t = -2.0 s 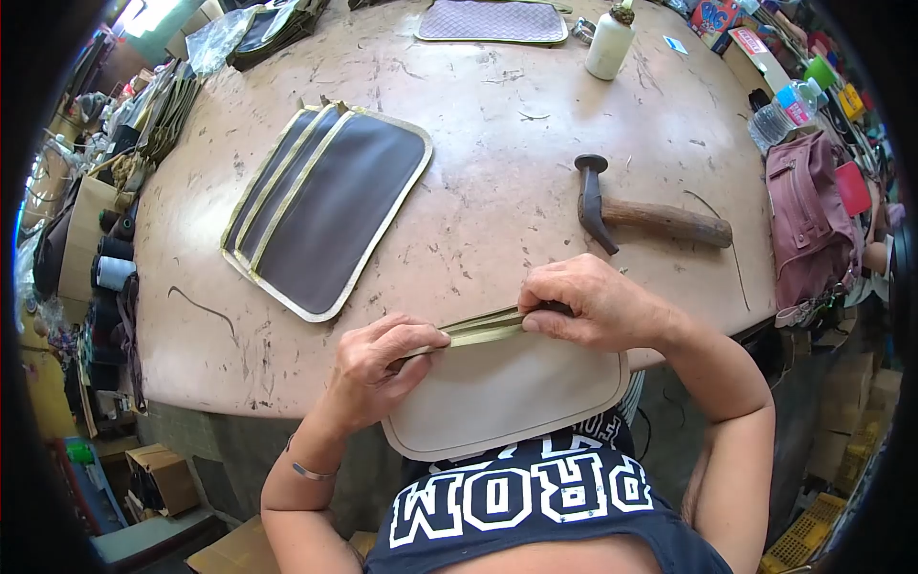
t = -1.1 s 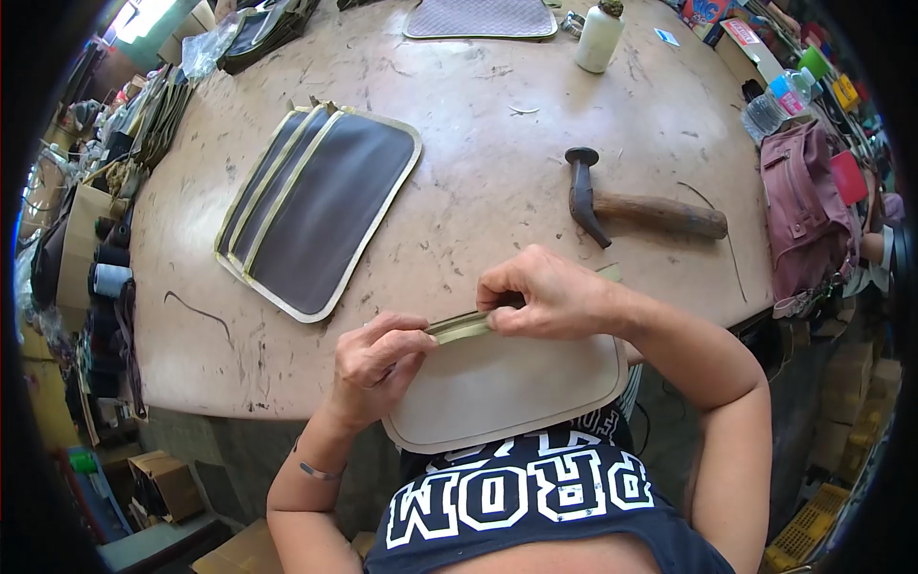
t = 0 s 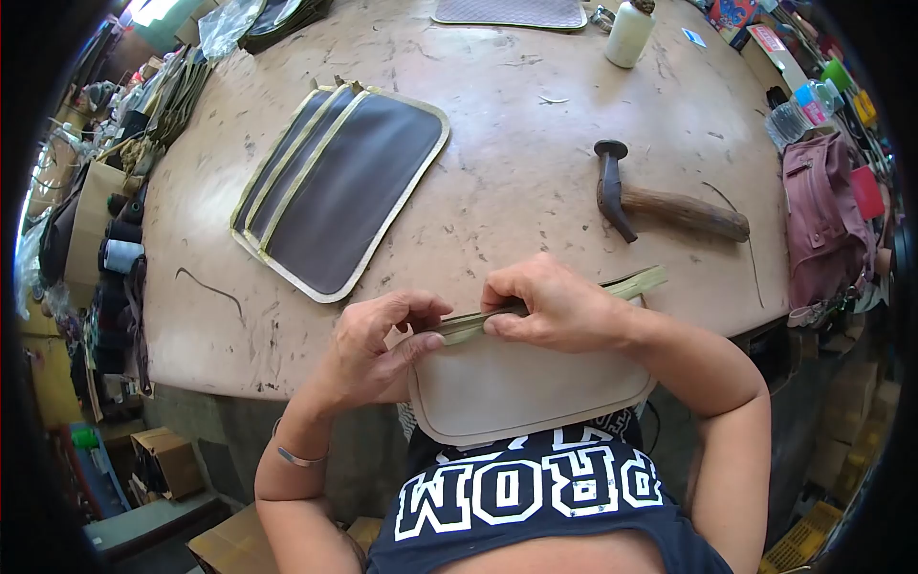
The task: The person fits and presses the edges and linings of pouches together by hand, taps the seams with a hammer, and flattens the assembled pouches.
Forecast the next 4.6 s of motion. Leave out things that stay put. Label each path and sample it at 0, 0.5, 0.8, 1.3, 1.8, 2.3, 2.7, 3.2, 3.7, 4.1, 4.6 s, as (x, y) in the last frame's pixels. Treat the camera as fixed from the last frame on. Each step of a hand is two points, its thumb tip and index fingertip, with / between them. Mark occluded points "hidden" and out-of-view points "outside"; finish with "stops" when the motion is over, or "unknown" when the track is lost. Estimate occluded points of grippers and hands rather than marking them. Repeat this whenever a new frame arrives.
white pouch with olive trim: (531, 373) (525, 379) (525, 381) (532, 379) (517, 374) (495, 180) (489, 174) (489, 173) (489, 174) (487, 179) (554, 161)
wooden-handled hammer: (663, 207) (663, 207) (663, 207) (663, 207) (663, 207) (676, 212) (639, 189) (620, 221) (576, 269) (639, 193) (652, 216)
left hand: (442, 345)/(442, 306) (439, 362)/(441, 342) (465, 355)/(456, 348) (446, 367)/(434, 353) (436, 378)/(479, 354) (494, 215)/(542, 170) (485, 215)/(533, 163) (491, 216)/(534, 161) (491, 211)/(529, 167) (485, 215)/(531, 170) (516, 131)/(563, 108)
right hand: (494, 326)/(493, 316) (493, 340)/(491, 331) (490, 346)/(488, 336) (506, 346)/(509, 336) (587, 316)/(573, 306) (655, 212)/(652, 179) (630, 194)/(618, 164) (599, 229)/(581, 188) (560, 282)/(513, 233) (623, 189)/(601, 148) (624, 211)/(617, 175)

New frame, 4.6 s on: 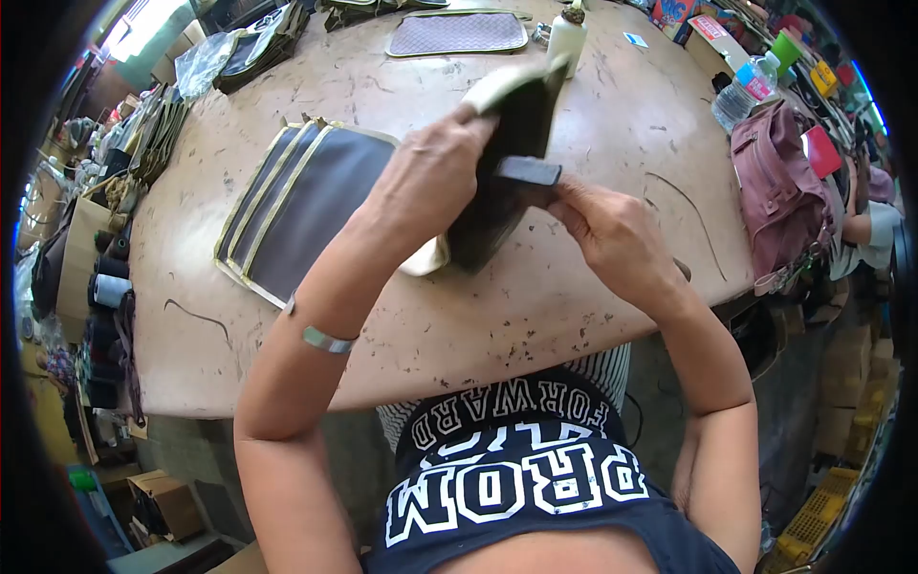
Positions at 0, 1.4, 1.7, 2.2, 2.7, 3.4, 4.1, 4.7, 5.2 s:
white pouch with olive trim: (491, 169) (410, 212) (428, 204) (426, 209) (428, 203) (462, 225) (441, 14) (436, 47) (436, 47)
wooden-handled hammer: (577, 201) (553, 187) (577, 178) (547, 224) (506, 285) (566, 238) stops
dark brown pouch with olive trim: (313, 212) (313, 212) (313, 212) (313, 212) (313, 212) (313, 212) (313, 212) (307, 226) (310, 248)
left hand: (454, 147)/(495, 122) (408, 222)/(448, 177) (431, 219)/(457, 169) (432, 223)/(456, 170) (429, 220)/(456, 172) (399, 237)/(420, 220) (298, 195)/(280, 186) (256, 182)/(274, 185) (265, 196)/(281, 190)
right hand: (555, 203)/(546, 172) (529, 183)/(525, 162) (555, 170)/(551, 155) (518, 229)/(509, 194) (481, 293)/(457, 258) (507, 162)/(488, 134) outside (346, 149)/(354, 137) (328, 203)/(311, 176)

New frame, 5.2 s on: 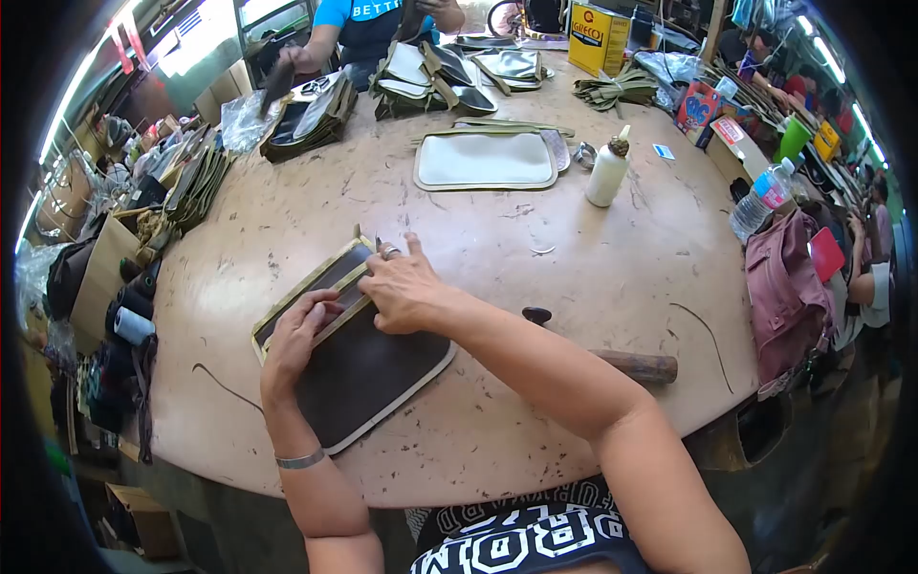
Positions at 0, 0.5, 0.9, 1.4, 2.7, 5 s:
dark brown pouch with olive trim: (367, 364) (364, 375) (364, 400) (382, 459) (519, 385) hidden
stack of dark pouches with olive trim: (318, 291) (318, 291) (363, 292) (365, 341) (309, 303) (309, 303)
left hand: (323, 304)/(338, 299) (330, 307)/(344, 305) (341, 320)/(350, 331) (346, 339)/(359, 306) (504, 358)/(494, 350) unknown
right hand: (384, 320)/(367, 288) (361, 329)/(350, 320) (359, 365)/(348, 360) (387, 484)/(372, 469) (554, 372)/(551, 355) unknown

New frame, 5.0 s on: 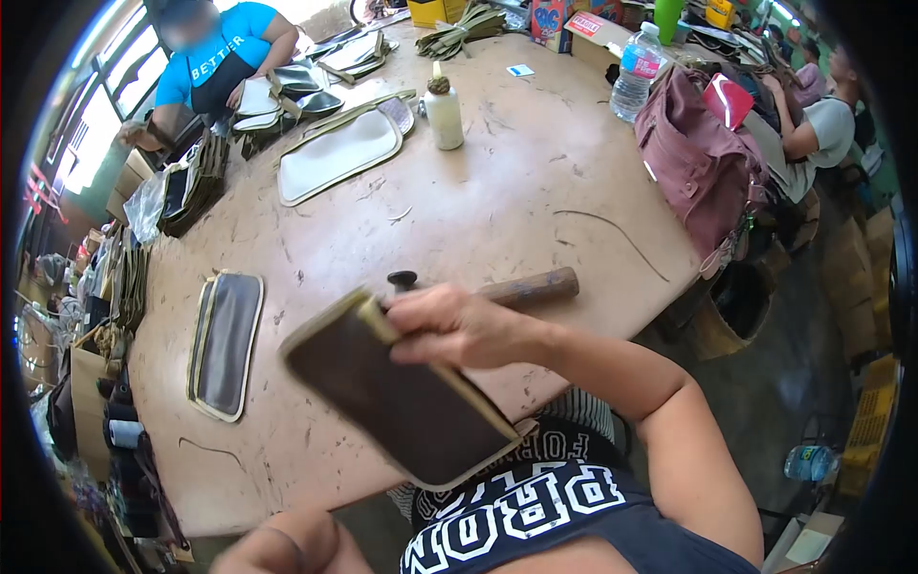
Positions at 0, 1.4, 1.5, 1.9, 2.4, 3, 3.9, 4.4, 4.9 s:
dark brown pouch with olive trim: hidden (331, 332) (332, 334) (337, 337) (344, 342) (340, 347) (340, 334) (343, 339) (351, 340)

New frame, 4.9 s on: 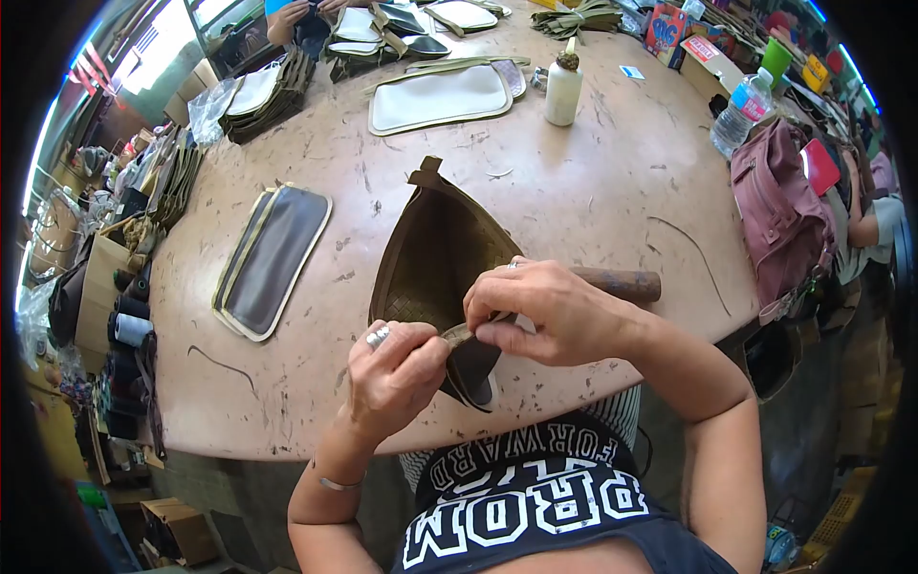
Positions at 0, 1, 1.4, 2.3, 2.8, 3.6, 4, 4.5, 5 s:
dark brown pouch with olive trim: (445, 284) (455, 287) (451, 288) (457, 291) (439, 326) (485, 418) (488, 403) stops
left hand: (438, 352)/(446, 344) (443, 354)/(441, 334) (428, 357)/(437, 344) (443, 366)/(443, 350) (429, 380)/(445, 372) (455, 434)/(446, 398) (468, 371)/(477, 359) (463, 385)/(478, 375) (469, 373)/(481, 363)
right hand: (484, 333)/(476, 319) (476, 343)/(475, 329) (483, 339)/(485, 327) (482, 355)/(485, 342) (498, 349)/(491, 338) (517, 374)/(511, 368) (537, 345)/(531, 344) (530, 352)/(529, 345) (517, 353)/(516, 347)

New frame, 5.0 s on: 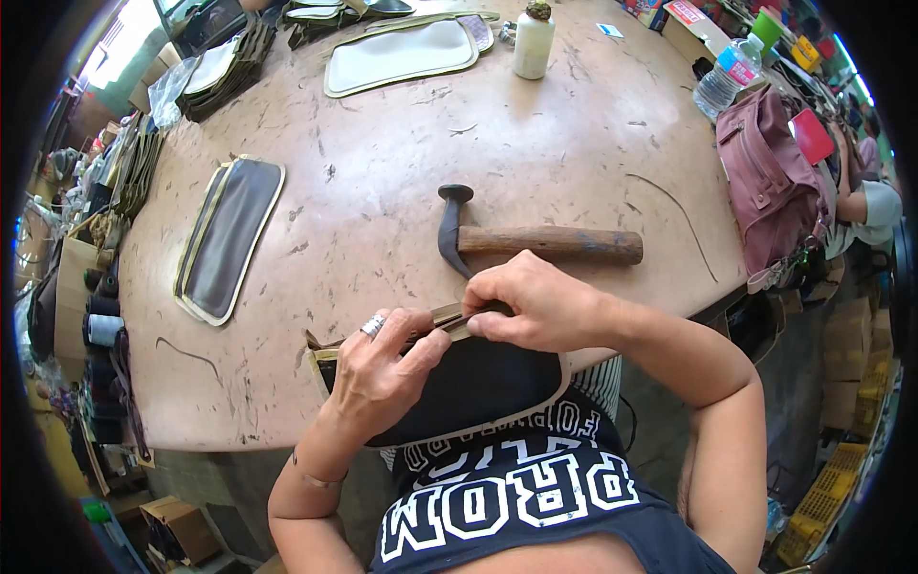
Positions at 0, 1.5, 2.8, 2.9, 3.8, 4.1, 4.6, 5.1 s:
dark brown pouch with olive trim: (452, 377) (452, 380) (450, 389) (449, 390) (310, 422) (277, 336) (295, 310) (316, 294)
left hand: (430, 348)/(441, 337) (381, 359)/(385, 346) (364, 372)/(358, 367) (363, 371)/(361, 371) (283, 451)/(242, 396) (259, 411)/(230, 319) (315, 359)/(279, 256) (321, 314)/(285, 206)
right hand: (482, 324)/(481, 317) (449, 330)/(453, 324) (414, 345)/(417, 340) (414, 345)/(417, 340) (299, 381)/(284, 371) (290, 283)/(271, 273) (315, 387)/(315, 317) (342, 306)/(333, 281)

